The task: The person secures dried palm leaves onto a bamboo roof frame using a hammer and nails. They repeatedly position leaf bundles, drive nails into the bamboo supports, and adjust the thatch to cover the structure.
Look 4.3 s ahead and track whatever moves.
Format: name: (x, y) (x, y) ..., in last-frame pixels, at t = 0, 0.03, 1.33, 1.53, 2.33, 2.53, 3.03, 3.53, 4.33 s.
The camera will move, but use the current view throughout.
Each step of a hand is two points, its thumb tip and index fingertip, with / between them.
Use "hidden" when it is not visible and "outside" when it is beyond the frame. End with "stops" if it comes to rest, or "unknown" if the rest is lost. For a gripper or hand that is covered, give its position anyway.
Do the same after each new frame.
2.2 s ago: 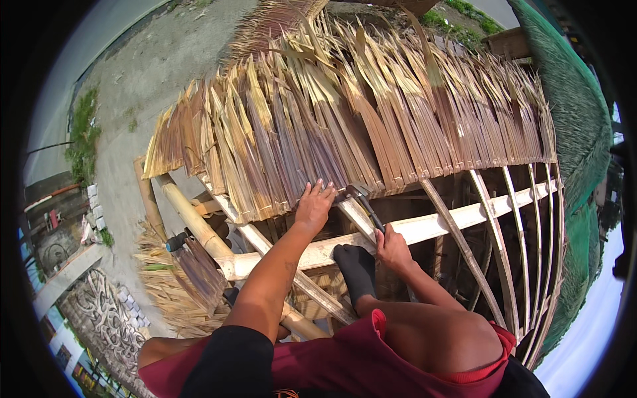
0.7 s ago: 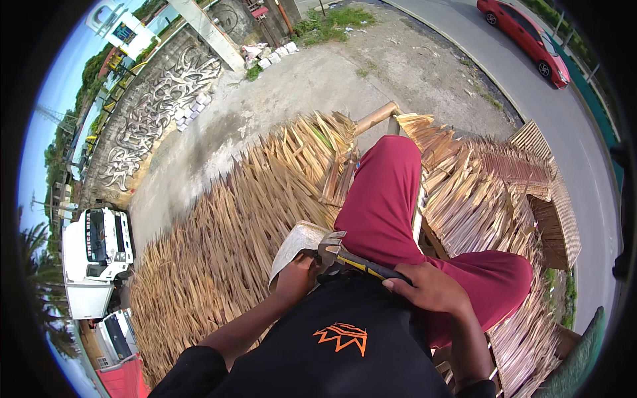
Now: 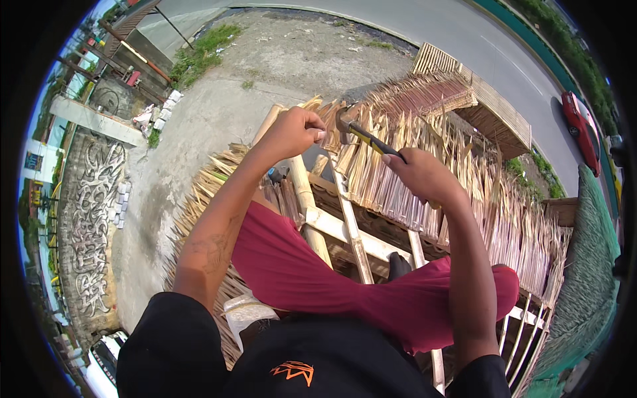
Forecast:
claw hammer with black and yellow handle: (374, 142) (377, 138) (350, 223) (357, 217) (383, 239) (384, 240) (384, 240) (354, 228) (349, 217)
long dried palm thatch panel: (453, 194) (453, 194) (453, 194) (453, 194) (422, 196) (421, 196) (420, 196) (424, 202) (424, 202)
left hand: (311, 155)/(310, 154) (322, 140)/(321, 138) (332, 217)/(334, 214) (332, 215)/(334, 213) (359, 218)/(352, 226) (357, 222)/(347, 224) (353, 214)/(344, 223) stops
right hand: (390, 173)/(402, 189) (388, 165)/(398, 183) (347, 240)/(352, 248) (353, 236)/(358, 247) (376, 253)/(378, 266) (378, 254)/(380, 266) (376, 256)/(378, 268) (355, 240)/(361, 247) (355, 229)/(361, 234)

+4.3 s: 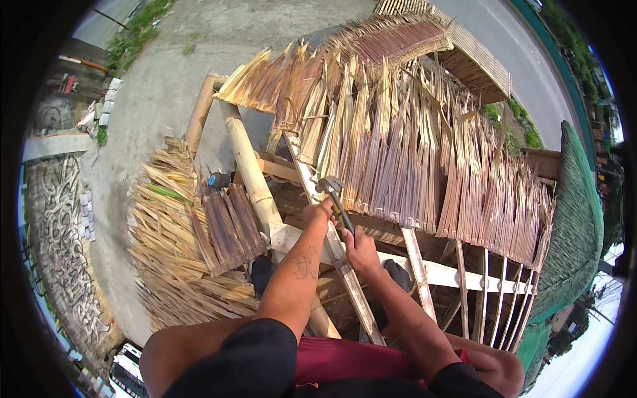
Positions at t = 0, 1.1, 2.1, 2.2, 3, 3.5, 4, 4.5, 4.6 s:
claw hammer with black and yellow handle: (341, 210) (405, 217) hidden hidden (391, 215) (399, 245) (431, 183) outside outside
long dried palm thatch panel: (418, 167) (444, 183) stops
left hand: (337, 197)/(331, 209) (434, 190)/(428, 193) (373, 229)/(361, 224) (374, 232)/(363, 227) (392, 219)/(386, 219) (398, 220)/(397, 223) (375, 188)/(370, 177) (281, 356)/(273, 337) (274, 345)/(268, 327)
right hand: (352, 228)/(359, 230) (420, 258)/(421, 255) (399, 260)/(406, 252) (395, 260)/(403, 252) (430, 266)/(438, 253) (497, 255)/(495, 245) (455, 253)/(451, 222) outside/(385, 391) (379, 394)/(368, 384)

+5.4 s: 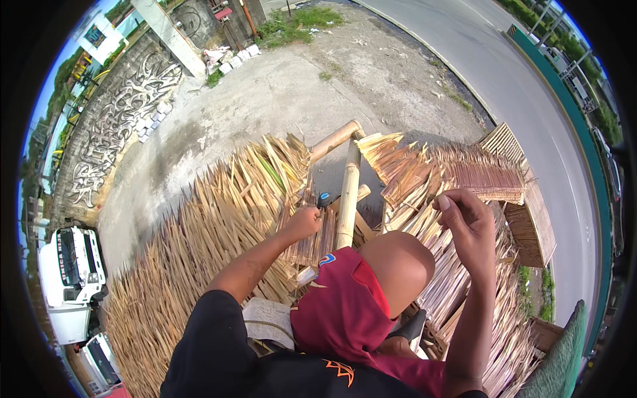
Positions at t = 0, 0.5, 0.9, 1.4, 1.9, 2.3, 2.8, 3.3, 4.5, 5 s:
machete with black and blue handle: (324, 201) (320, 183) (315, 159) (414, 240) (390, 241) (409, 220) (395, 219) (373, 235) (376, 250) (390, 246)
short yellowish palm thatch section: (388, 157) (388, 157) (388, 157) (388, 157) (388, 157) (388, 157) (373, 155) (376, 156) (300, 133) (332, 169)
narrow dried palm leaf piece: hidden hidden hidden (396, 223) (388, 156) (320, 145) hidden hidden hidden hidden
left hand: (318, 218)/(317, 213) (317, 207)/(316, 203) (301, 163)/(295, 152) (384, 221)/(383, 233) (379, 153)/(375, 155) (313, 159)/(307, 162) (366, 166)/(359, 168) (366, 168)/(359, 168) (303, 160)/(298, 158) (315, 197)/(308, 191)
right hand: (438, 201)/(434, 204) (362, 255)/(362, 256) (374, 253)/(369, 257) (403, 240)/(399, 242) (386, 252)/(393, 255) (403, 231)/(410, 234) (388, 225)/(397, 232) (363, 237)/(367, 246) (367, 260)/(367, 266) (381, 253)/(383, 261)

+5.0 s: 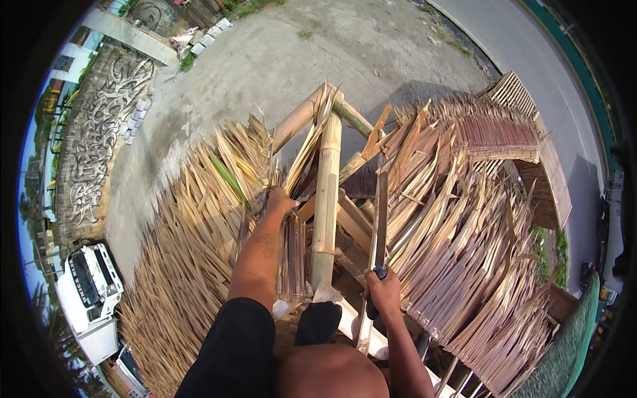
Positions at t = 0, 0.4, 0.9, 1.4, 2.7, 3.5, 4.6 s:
machete with black and blue handle: (380, 259) (356, 268) (311, 227) (305, 219) (298, 208) stops
short brown palm thatch section: (289, 259) (289, 259) (257, 280) (248, 272) (125, 207) (241, 237) hidden
short yellowish palm thatch section: (304, 159) (302, 210) (290, 225) (290, 225) hidden hidden hidden
left hand: (289, 195)/(281, 187) (306, 231)/(303, 216) (286, 253)/(268, 229) (294, 274)/(276, 244) (178, 184)/(172, 153) (272, 246)/(257, 222) (312, 236)/(307, 231)
right hand: (368, 271)/(372, 276) (354, 293)/(370, 275) (334, 238)/(331, 224) (317, 222)/(317, 206) (358, 204)/(360, 179) (356, 259)/(357, 242) (371, 273)/(378, 259)

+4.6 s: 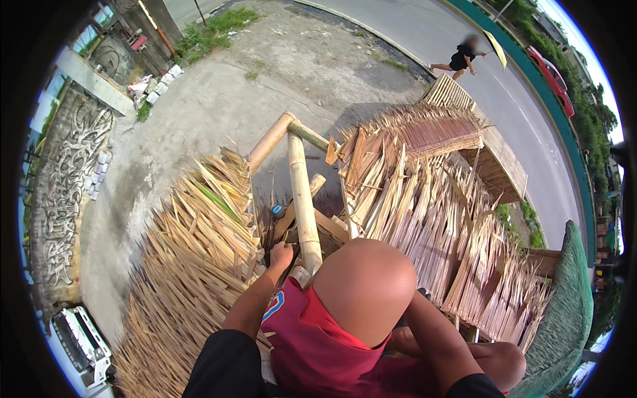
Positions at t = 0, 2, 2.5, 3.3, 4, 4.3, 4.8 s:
left hand: (291, 247)/(286, 245) (306, 282)/(303, 286) (315, 304)/(312, 308) (334, 320)/(332, 320) (344, 360)/(365, 365) (344, 351)/(369, 355) (348, 345)/(369, 351)
right hand: (354, 264)/(356, 251) (379, 266)/(376, 260) (313, 227)/(315, 225) (294, 304)/(296, 304) (331, 346)/(319, 342) (335, 335)/(321, 338) (300, 280)/(302, 282)

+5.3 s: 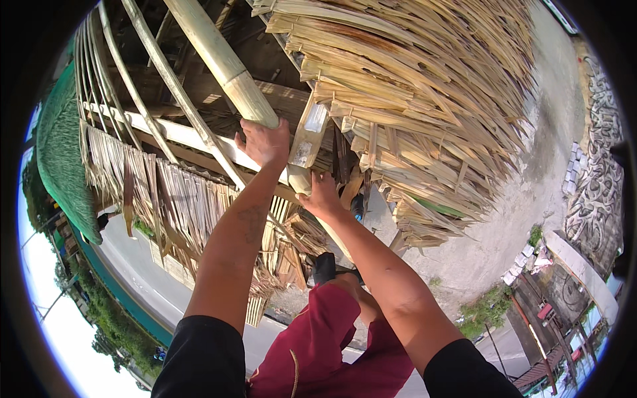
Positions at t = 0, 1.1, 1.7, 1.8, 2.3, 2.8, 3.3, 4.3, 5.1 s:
left hand: (284, 116)/(247, 117) (256, 176)/(232, 168) (263, 165)/(234, 156) (261, 165)/(232, 156) (244, 167)/(220, 159) (241, 162)/(218, 153) (233, 132)/(214, 132) (214, 103)/(190, 102) (333, 202)/(341, 192)
right hand: (302, 195)/(316, 172) (301, 178)/(321, 158) (305, 168)/(323, 144) (303, 168)/(321, 143) (290, 173)/(308, 149) (285, 163)/(305, 138) (310, 174)/(326, 155) (354, 207)/(354, 205) (343, 217)/(364, 199)

